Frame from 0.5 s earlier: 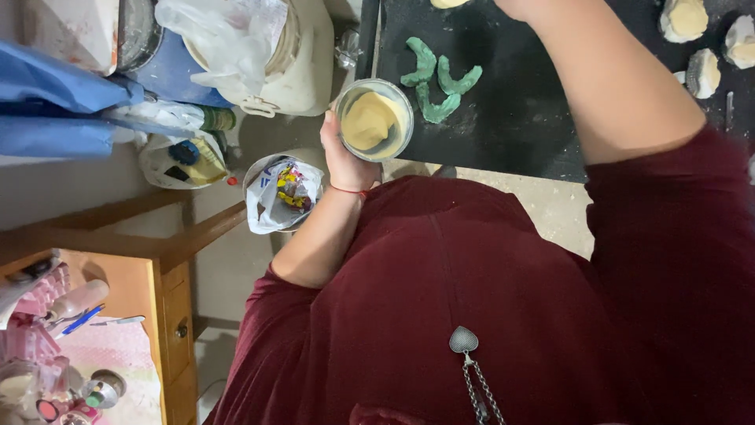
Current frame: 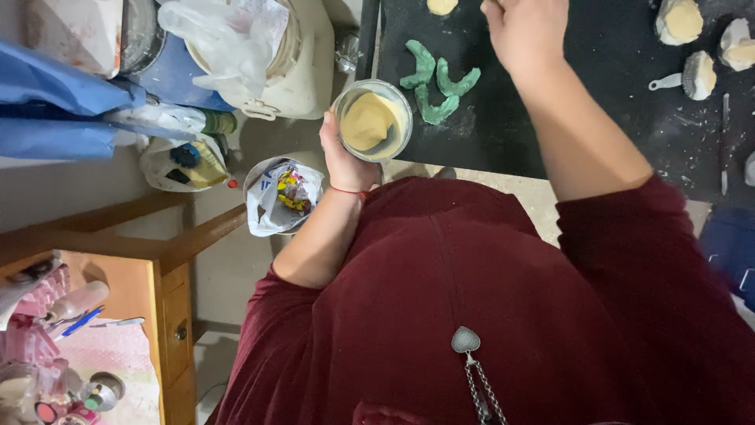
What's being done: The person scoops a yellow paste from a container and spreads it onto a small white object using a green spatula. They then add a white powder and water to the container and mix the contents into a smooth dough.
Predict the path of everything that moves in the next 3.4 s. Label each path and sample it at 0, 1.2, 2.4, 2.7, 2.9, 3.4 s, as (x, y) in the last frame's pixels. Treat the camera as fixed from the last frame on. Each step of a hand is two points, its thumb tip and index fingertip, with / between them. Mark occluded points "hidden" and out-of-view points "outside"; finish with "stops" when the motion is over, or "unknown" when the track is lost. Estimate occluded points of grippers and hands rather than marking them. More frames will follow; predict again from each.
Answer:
clear container of yellow paste: (372, 120) (398, 75) (360, 95) (363, 97) (364, 98) (454, 57)
green spatula: hidden (435, 98) (474, 14) outside outside (494, 62)
left hand: (326, 115)/(354, 95) (353, 68)/(376, 34) (309, 90)/(336, 62) (313, 91)/(339, 64) (315, 91)/(342, 64) (403, 26)/(454, 30)

